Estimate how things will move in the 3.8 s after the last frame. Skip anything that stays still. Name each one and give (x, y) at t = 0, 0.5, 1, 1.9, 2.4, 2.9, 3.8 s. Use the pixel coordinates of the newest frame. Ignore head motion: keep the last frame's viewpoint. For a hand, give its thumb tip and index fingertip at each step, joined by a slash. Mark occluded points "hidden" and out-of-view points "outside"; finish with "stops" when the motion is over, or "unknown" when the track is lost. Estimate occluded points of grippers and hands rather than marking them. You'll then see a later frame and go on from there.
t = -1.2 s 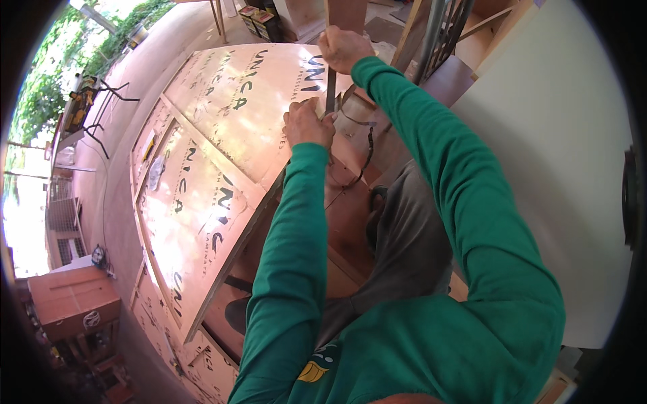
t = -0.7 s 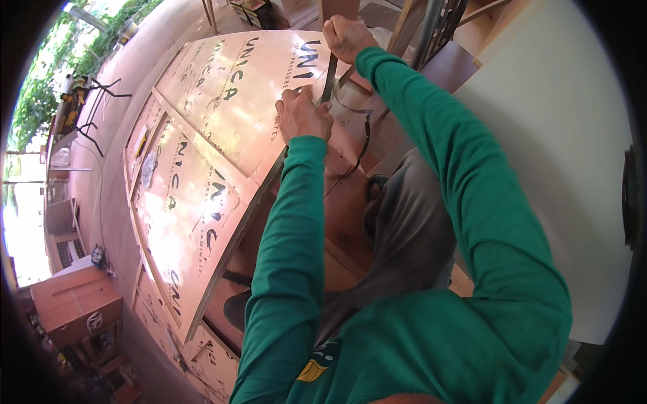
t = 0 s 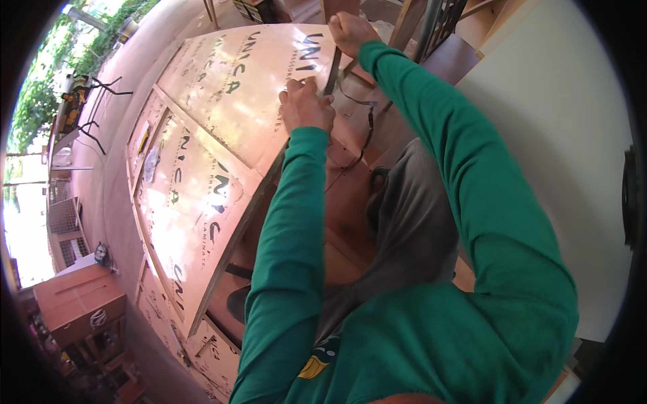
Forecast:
flat metal file: (335, 69) (331, 66) (341, 66) (335, 65) (337, 58) (344, 57) (348, 47)
left hand: (326, 100)/(312, 80) (329, 98)/(312, 81) (331, 98)/(316, 83) (334, 95)/(313, 89) (335, 89)/(313, 81) (338, 88)/(319, 86) (347, 73)/(327, 73)
right hand: (326, 22)/(333, 23) (322, 15)/(328, 21) (333, 19)/(338, 23) (327, 12)/(333, 20) (327, 7)/(334, 13) (335, 6)/(341, 14) outside/(349, 2)

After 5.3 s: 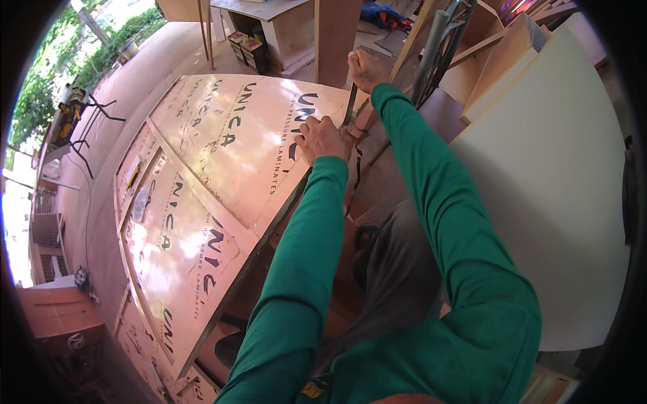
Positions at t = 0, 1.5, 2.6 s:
flat metal file: (351, 102) (358, 101) (368, 105)
left hand: (345, 131)/(329, 130) (349, 128)/(326, 123) (302, 165)/(303, 165)
right hand: (349, 52)/(353, 60) (358, 54)/(360, 62) (439, 35)/(433, 50)

